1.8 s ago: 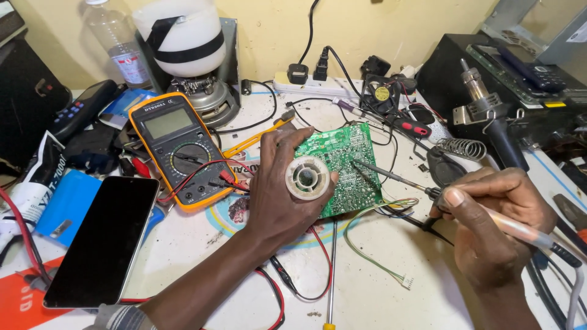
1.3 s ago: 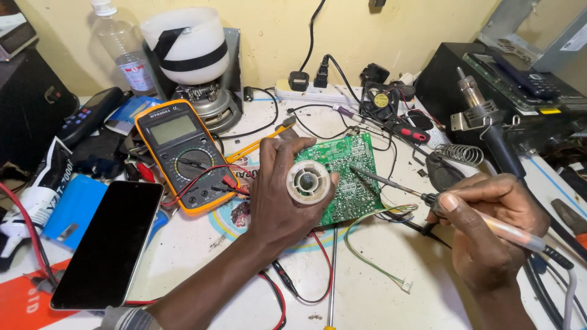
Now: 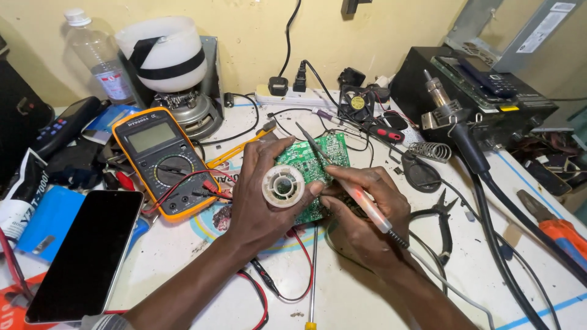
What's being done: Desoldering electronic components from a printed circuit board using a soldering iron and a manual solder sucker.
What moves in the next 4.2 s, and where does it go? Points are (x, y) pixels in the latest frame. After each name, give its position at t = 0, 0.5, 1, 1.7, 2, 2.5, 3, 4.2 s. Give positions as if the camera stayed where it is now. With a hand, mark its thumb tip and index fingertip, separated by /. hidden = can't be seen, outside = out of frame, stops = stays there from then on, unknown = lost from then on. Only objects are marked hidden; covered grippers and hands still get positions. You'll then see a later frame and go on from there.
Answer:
green and tan circuit board: (312, 174) (304, 175) (308, 173) (308, 174) (306, 175) (306, 172) (310, 179) (315, 186)
soldering iron with translucent handle: (354, 191) (359, 182) (357, 188) (361, 193) (364, 189) (495, 161) (464, 124) (409, 148)
spool of solder wire: (283, 186) (280, 180) (281, 189) (283, 193) (284, 195) (268, 181) (271, 185) (274, 186)
left hand: (318, 186)/(292, 141) (313, 195)/(300, 178) (311, 201)/(294, 190) (313, 209)/(299, 194) (312, 214)/(298, 192) (294, 203)/(291, 187) (303, 201)/(296, 192) (306, 185)/(299, 184)
right hand: (325, 196)/(333, 168) (336, 189)/(347, 159) (329, 200)/(340, 167) (338, 197)/(337, 172) (342, 195)/(342, 174) (548, 143)/(483, 138) (445, 102)/(439, 98) (394, 139)/(382, 127)

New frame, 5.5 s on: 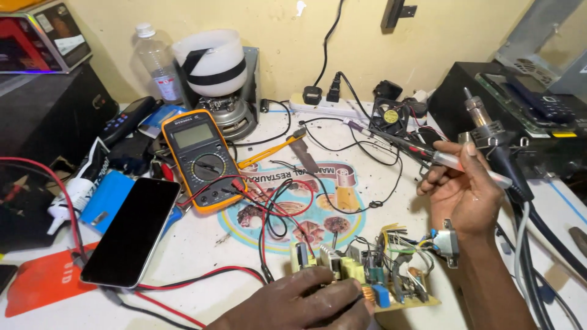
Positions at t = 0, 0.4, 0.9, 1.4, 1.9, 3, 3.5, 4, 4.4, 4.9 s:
green and tan circuit board: (365, 278) (336, 198) (334, 195) (327, 216) stops
soldering iron with translucent handle: (457, 165) (483, 160) (486, 163) (476, 167) (462, 157) (456, 169) (444, 177) (439, 187) (459, 171) outside
spool of solder wire: hidden hidden (335, 250) (341, 278) stops
left hand: (351, 312)/(367, 305) (335, 237)/(334, 233) (335, 234)/(342, 236) (261, 141)/(259, 133) (235, 149)/(242, 151) (322, 162)/(325, 150) (326, 171)/(326, 155) (326, 171)/(325, 158) (326, 168)/(326, 156) (323, 167)/(326, 159)
right hand: (469, 146)/(440, 145) (500, 146)/(469, 141) (492, 146)/(476, 139) (478, 147)/(461, 141) (471, 145)/(448, 138) (442, 155)/(441, 156) (421, 182)/(428, 168) (412, 194)/(415, 180) (435, 177)/(444, 156) outside

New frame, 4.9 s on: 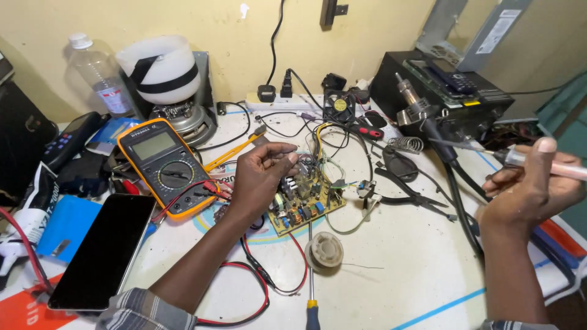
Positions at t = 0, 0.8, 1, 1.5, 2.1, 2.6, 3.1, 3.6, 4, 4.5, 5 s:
soldering iron with translucent handle: (541, 163) (453, 165) stops
tiny electronic component: (296, 152) (317, 162) (314, 152) (305, 152) (309, 157) (314, 155) (316, 156) stops
left hand: (295, 156)/(295, 149) (316, 165)/(317, 150) (312, 158)/(310, 145) (304, 156)/(308, 141) (304, 158)/(307, 147) (310, 160)/(311, 147) (314, 158)/(313, 144) (312, 159)/(310, 149) (314, 165)/(310, 152) stops
right hand: (546, 143)/(530, 156) (393, 171)/(403, 172) (313, 149)/(316, 137) (310, 153)/(310, 149) (315, 157)/(312, 162) (320, 156)/(314, 160) (322, 156)/(315, 161) (320, 157)/(314, 163) (319, 157)/(314, 163) (324, 157)/(316, 162) (325, 160)/(319, 162)

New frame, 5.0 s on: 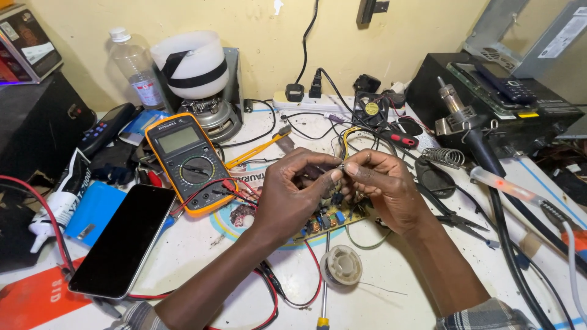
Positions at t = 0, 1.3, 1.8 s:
tiny electronic component: (342, 166) (330, 162) (335, 168)
left hand: (338, 171)/(338, 158) (331, 166)/(323, 158) (338, 174)/(335, 155)
right hand: (350, 168)/(344, 169) (413, 136)/(409, 145) (405, 168)/(407, 179)

